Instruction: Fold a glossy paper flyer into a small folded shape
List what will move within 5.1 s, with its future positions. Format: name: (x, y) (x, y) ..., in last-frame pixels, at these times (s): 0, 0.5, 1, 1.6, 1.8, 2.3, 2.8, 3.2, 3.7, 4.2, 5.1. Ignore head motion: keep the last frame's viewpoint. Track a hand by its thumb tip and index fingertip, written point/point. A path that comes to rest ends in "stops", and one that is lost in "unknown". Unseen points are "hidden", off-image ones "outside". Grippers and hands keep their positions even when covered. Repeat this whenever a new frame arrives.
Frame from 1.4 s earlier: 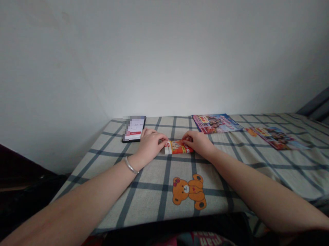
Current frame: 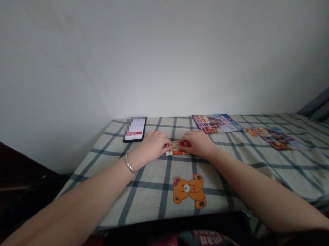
red-orange glossy paper flyer: (177, 148) (177, 148) (176, 149) (176, 147) (177, 147) (177, 149) (176, 148) (176, 141) (177, 139) stops
left hand: (171, 149)/(171, 145) (172, 148)/(169, 147) (174, 151)/(170, 148) (176, 153)/(170, 147) (174, 154)/(170, 146) (169, 156)/(170, 145) (168, 155)/(171, 144) (170, 152)/(173, 151) stops
right hand: (181, 149)/(182, 144) (181, 148)/(182, 144) (178, 150)/(178, 145) (177, 154)/(178, 145) (177, 155)/(178, 145) (177, 155)/(178, 145) (177, 155)/(178, 145) (179, 149)/(177, 149) (179, 147)/(175, 149) (185, 146)/(178, 148) (195, 139)/(191, 142)

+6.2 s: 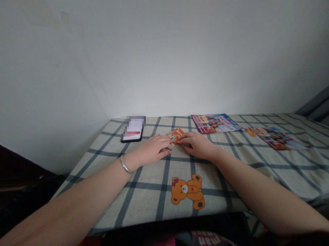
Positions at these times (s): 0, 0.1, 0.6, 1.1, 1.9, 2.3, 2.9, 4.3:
left hand: (170, 152)/(171, 151) (170, 152)/(171, 151) (169, 150)/(168, 151) (169, 151)/(169, 150) (165, 146)/(172, 134) (170, 150)/(176, 151) (169, 153)/(178, 151) (170, 154)/(174, 156)
right hand: (184, 146)/(177, 144) (184, 146)/(177, 145) (188, 140)/(183, 141) (188, 139)/(186, 140) (186, 143)/(181, 132) (185, 142)/(183, 121) (187, 143)/(180, 140) (186, 152)/(182, 153)

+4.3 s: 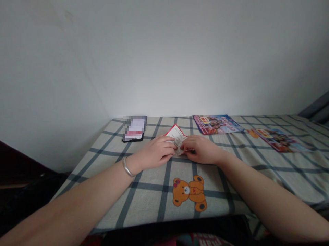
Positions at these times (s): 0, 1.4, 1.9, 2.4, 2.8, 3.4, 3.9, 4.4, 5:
right hand: (188, 153)/(184, 154) (185, 145)/(188, 148) (185, 145)/(188, 146) (183, 144)/(187, 146) (183, 143)/(186, 144) (183, 146)/(179, 144) stops

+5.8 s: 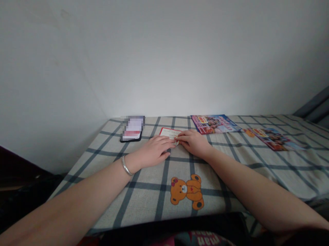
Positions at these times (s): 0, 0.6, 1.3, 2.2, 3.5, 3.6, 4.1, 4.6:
left hand: (169, 154)/(176, 147) (170, 154)/(173, 148) (170, 153)/(174, 149) (170, 153)/(175, 147) (170, 154)/(171, 151) (170, 155)/(171, 151) (170, 154)/(172, 150) (169, 149)/(170, 144)
right hand: (180, 142)/(175, 140) (179, 147)/(175, 146) (183, 147)/(178, 146) (188, 139)/(187, 138) (186, 142)/(187, 143) (187, 140)/(189, 141) (191, 138)/(191, 138) (182, 146)/(180, 147)

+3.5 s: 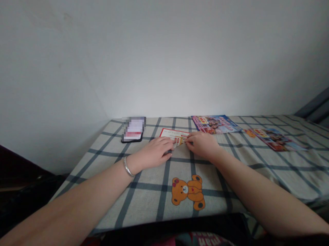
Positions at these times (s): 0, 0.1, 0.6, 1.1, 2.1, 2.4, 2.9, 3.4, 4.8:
red-orange glossy paper flyer: (175, 137) (175, 137) (175, 137) (171, 139) (167, 138) (171, 142) (171, 134) (170, 132) (177, 138)
left hand: (171, 155)/(172, 152) (170, 155)/(172, 152) (171, 155)/(173, 151) (170, 149)/(171, 144) (165, 146)/(166, 146) (167, 146)/(168, 148) (165, 135)/(165, 137) (165, 135)/(165, 133) (168, 146)/(175, 142)
right hand: (187, 142)/(187, 143) (188, 140)/(190, 141) (191, 138)/(192, 139) (183, 147)/(181, 147) (182, 149)/(177, 144) (182, 148)/(178, 147) (183, 142)/(179, 135) (184, 138)/(181, 131) (188, 140)/(187, 128)

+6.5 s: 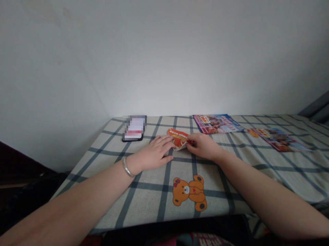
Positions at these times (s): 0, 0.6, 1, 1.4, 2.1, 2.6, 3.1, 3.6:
right hand: (188, 145)/(189, 148) (187, 144)/(189, 147) (186, 143)/(188, 147) (186, 144)/(189, 147) (184, 142)/(186, 145) (183, 142)/(184, 142) stops

